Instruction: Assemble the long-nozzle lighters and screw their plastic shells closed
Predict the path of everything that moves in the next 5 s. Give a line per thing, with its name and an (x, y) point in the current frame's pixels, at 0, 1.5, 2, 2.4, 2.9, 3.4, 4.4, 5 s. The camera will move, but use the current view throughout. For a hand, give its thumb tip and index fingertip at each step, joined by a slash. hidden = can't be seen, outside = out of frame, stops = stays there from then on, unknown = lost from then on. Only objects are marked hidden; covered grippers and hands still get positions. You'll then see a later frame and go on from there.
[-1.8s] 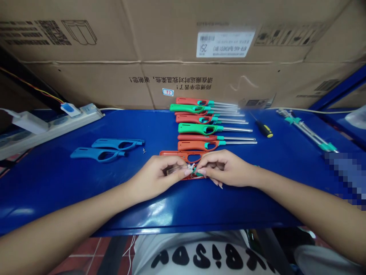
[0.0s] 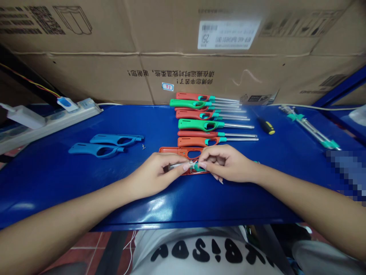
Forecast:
left hand: (189, 167)/(194, 168) (192, 168)/(195, 171) (193, 168)/(198, 172) (193, 168)/(196, 172) (194, 166)/(199, 172) (190, 169)/(195, 163) (183, 169)/(187, 166) (181, 176)/(184, 171)
right hand: (199, 167)/(201, 168) (198, 167)/(200, 169) (199, 167)/(200, 170) (199, 167)/(201, 171) (198, 165)/(201, 169) (197, 159)/(201, 163) (207, 141)/(200, 152) (204, 143)/(198, 155)

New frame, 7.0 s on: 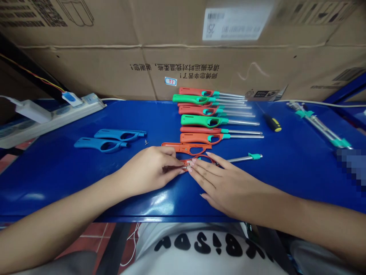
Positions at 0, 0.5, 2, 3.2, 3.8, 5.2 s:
orange plastic shell half: (186, 148) (186, 148) (186, 148) (187, 148) (193, 144) (194, 166)
left hand: (184, 170)/(187, 170) (185, 170)/(190, 163) (186, 172)/(201, 170) (187, 172)/(200, 170) (182, 155)/(192, 145) (184, 175)/(188, 166)
right hand: (200, 193)/(188, 172) (210, 165)/(205, 164) (211, 163)/(209, 167) (216, 152)/(202, 151) (208, 148)/(211, 147) (204, 173)/(199, 161)

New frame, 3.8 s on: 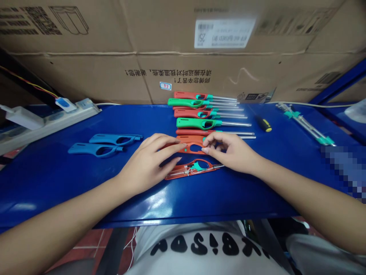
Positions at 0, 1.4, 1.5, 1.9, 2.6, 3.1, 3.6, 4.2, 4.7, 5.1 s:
orange long-nozzle lighter body: (196, 167) (195, 167) (195, 167) (194, 168) (192, 160) (195, 162) (193, 166) (193, 160) (193, 163) (189, 148)
orange plastic shell half: (188, 146) (190, 167) (189, 167) (189, 168) (187, 162) (188, 164) (189, 166) (188, 162) (189, 163) (184, 149)
left hand: (178, 157)/(188, 147) (181, 177)/(184, 168) (179, 177)/(183, 168) (178, 177)/(180, 171) (182, 167)/(185, 165) (185, 170)/(182, 156) (189, 175)/(190, 165) (185, 171)/(186, 163) (187, 171)/(191, 158) (179, 157)/(181, 152)
right hand: (202, 149)/(205, 149) (199, 174)/(194, 162) (199, 174)/(195, 162) (198, 175)/(194, 163) (199, 164)/(199, 159) (202, 160)/(205, 161) (203, 165)/(197, 166) (202, 163)/(202, 161) (202, 163)/(206, 164) (221, 148)/(217, 136)

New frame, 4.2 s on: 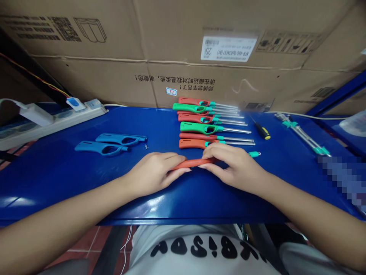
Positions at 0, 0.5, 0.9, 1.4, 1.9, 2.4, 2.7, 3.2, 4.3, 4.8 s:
orange long-nozzle lighter body: (196, 163) (195, 165) (191, 151) (192, 151) (196, 157) (193, 165) (196, 164) (203, 161) (204, 160) (206, 162)
orange plastic shell half: (192, 163) (191, 165) (187, 151) (187, 151) (190, 157) (187, 164) (190, 164) (197, 160) (198, 160) (200, 162)
black and yellow screwdriver: (261, 130) (261, 130) (261, 130) (261, 130) (261, 130) (261, 130) (261, 130) (261, 130) (261, 123) (278, 110)
left hand: (187, 172)/(188, 165) (189, 173)/(193, 160) (182, 159)/(184, 155) (182, 157)/(185, 153) (183, 164)/(189, 158) (183, 170)/(184, 167) (187, 171)/(190, 165) (186, 167)/(189, 155) (186, 167)/(190, 158) (185, 168)/(194, 160)
right hand: (204, 165)/(204, 164) (204, 166)/(207, 167) (222, 153)/(218, 141) (225, 148)/(225, 150) (212, 160)/(208, 155) (209, 164)/(207, 165) (209, 167)/(211, 167) (221, 163)/(227, 161) (259, 129)/(260, 123) (262, 108)/(268, 104)

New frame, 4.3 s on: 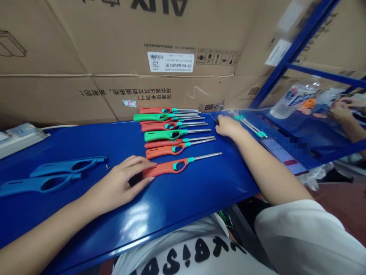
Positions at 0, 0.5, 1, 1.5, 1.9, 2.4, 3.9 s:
orange long-nozzle lighter body: (172, 167) (173, 167) (172, 172) (165, 176) (167, 174) (169, 173) (173, 168)
orange plastic shell half: (165, 168) (168, 169) (168, 172) (162, 177) (164, 175) (166, 174) (168, 169)
black and yellow screwdriver: (217, 121) (224, 110) (142, 138) (117, 156) (114, 147) (131, 147) (171, 140)
small metal screw: hidden hidden hidden (89, 174) (81, 170) (97, 166) (148, 167)
left hand: (154, 178)/(157, 167) (152, 180)/(162, 168) (157, 184)/(167, 172) (154, 187)/(167, 175) (154, 186)/(167, 175) (155, 186)/(168, 174) (152, 173)/(154, 170)
right hand: (217, 126)/(218, 122) (214, 109)/(218, 105) (139, 136)/(143, 134) (116, 157)/(118, 155) (114, 146)/(120, 143) (128, 147)/(133, 143) (175, 122)/(177, 130)

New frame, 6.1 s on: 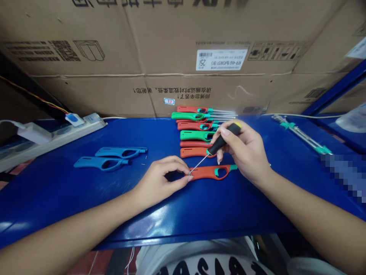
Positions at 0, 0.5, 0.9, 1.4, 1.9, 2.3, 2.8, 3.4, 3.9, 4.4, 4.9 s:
orange long-nozzle lighter body: (212, 173) (212, 173) (211, 173) (211, 173) (210, 174) (209, 175) (208, 178) (208, 179) (205, 179) (204, 180) (207, 179)
orange plastic shell half: (207, 173) (207, 173) (206, 173) (207, 173) (207, 174) (206, 175) (205, 179) (203, 179) (201, 180) (200, 181) (204, 180)
black and yellow screwdriver: (217, 144) (219, 147) (222, 147) (219, 148) (215, 152) (216, 144) (210, 151) (210, 156) (209, 159) (205, 157) (210, 152)
small metal screw: (190, 172) (191, 175) (188, 176) (191, 176) (195, 181) hidden hidden hidden hidden hidden hidden
left hand: (192, 177)/(192, 177) (191, 178)/(193, 179) (191, 179)/(195, 172) (192, 179)/(195, 179) (196, 185)/(198, 181) (192, 184)/(198, 171) (196, 191)/(199, 175) (196, 191)/(200, 177) (196, 190)/(199, 179) (197, 189)/(199, 182) (198, 191)/(201, 177)
right hand: (220, 129)/(221, 132) (219, 135)/(220, 136) (221, 134)/(222, 136) (216, 140)/(217, 135) (210, 164)/(207, 131) (209, 155)/(221, 121) (202, 165)/(209, 131) (203, 170)/(212, 137) (202, 175)/(210, 143) (200, 173)/(198, 139) (200, 166)/(202, 134)

